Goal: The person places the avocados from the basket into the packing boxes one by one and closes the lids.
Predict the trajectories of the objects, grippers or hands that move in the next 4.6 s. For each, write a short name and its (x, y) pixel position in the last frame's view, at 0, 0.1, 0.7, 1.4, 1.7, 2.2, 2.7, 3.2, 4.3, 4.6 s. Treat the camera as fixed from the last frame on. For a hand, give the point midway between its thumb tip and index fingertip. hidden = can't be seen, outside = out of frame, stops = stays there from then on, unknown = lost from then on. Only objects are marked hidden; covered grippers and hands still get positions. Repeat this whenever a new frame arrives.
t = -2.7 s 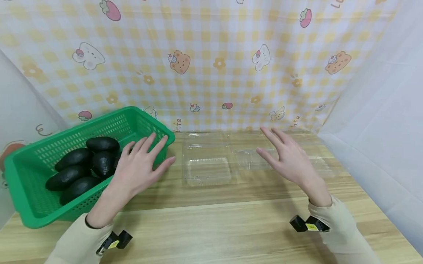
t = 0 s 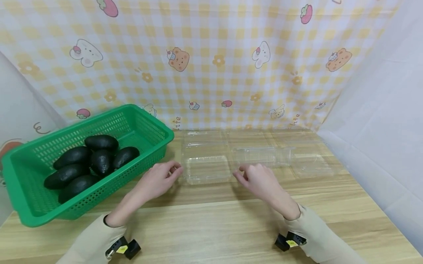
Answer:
clear plastic clamshell box: (206, 157) (206, 157) (205, 160) (204, 165) (205, 167) (204, 170) (204, 173) stops
left hand: (180, 171) (179, 172) (177, 174) (175, 174) (175, 175) (175, 173) (175, 178) (175, 180) (170, 160) (165, 154)
right hand: (236, 177) (238, 177) (234, 177) (229, 170) (228, 169) (228, 171) (229, 172) (230, 179) stops

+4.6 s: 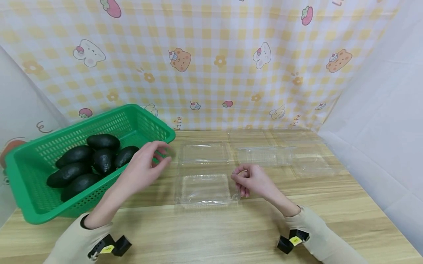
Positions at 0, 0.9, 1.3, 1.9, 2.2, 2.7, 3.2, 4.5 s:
left hand: (166, 153) (149, 141) (140, 137) (134, 130) (130, 131) (129, 135) (129, 147) (128, 158)

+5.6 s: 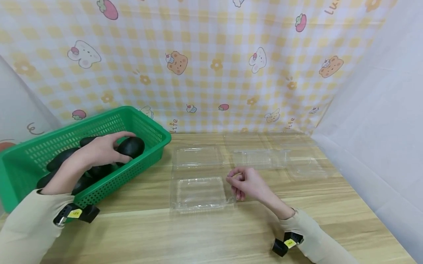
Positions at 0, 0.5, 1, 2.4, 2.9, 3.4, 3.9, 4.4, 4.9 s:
dark avocado: (130, 149) (132, 144) (139, 140) (151, 145) (157, 149) (168, 156) (175, 162) (184, 171) (191, 177)
left hand: (129, 148) (133, 141) (139, 137) (150, 140) (156, 144) (167, 153) (175, 159) (184, 167) (192, 175)

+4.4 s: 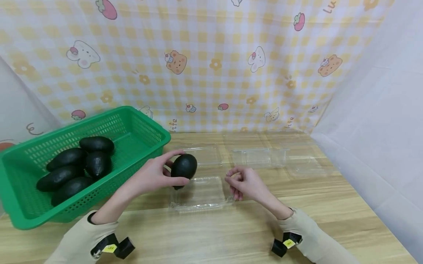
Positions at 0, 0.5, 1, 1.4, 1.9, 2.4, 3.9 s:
dark avocado: (184, 170) (191, 176) (198, 182) (201, 185) (204, 186) (206, 186) (210, 187)
left hand: (184, 166) (191, 174) (199, 181) (202, 183) (205, 184) (208, 184) (200, 186)

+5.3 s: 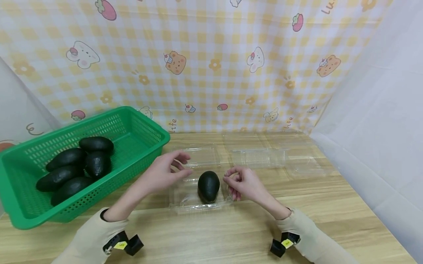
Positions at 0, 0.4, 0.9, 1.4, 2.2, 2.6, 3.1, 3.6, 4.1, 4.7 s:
left hand: (188, 166) (181, 161) (171, 157) (158, 153) (139, 150) (130, 146) (120, 143) (103, 137) (86, 136) (77, 147)

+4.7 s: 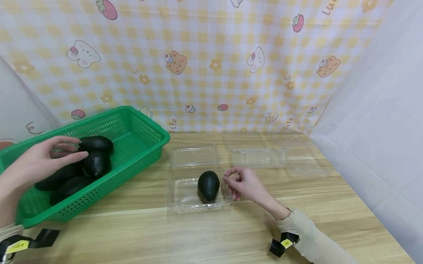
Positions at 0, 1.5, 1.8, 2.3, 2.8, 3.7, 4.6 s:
dark avocado: (70, 188) (70, 188) (70, 188) (76, 187) (78, 185) (88, 166) (99, 158)
left hand: (77, 147) (74, 177) (74, 181) (80, 185) (79, 181) (84, 159) (96, 151)

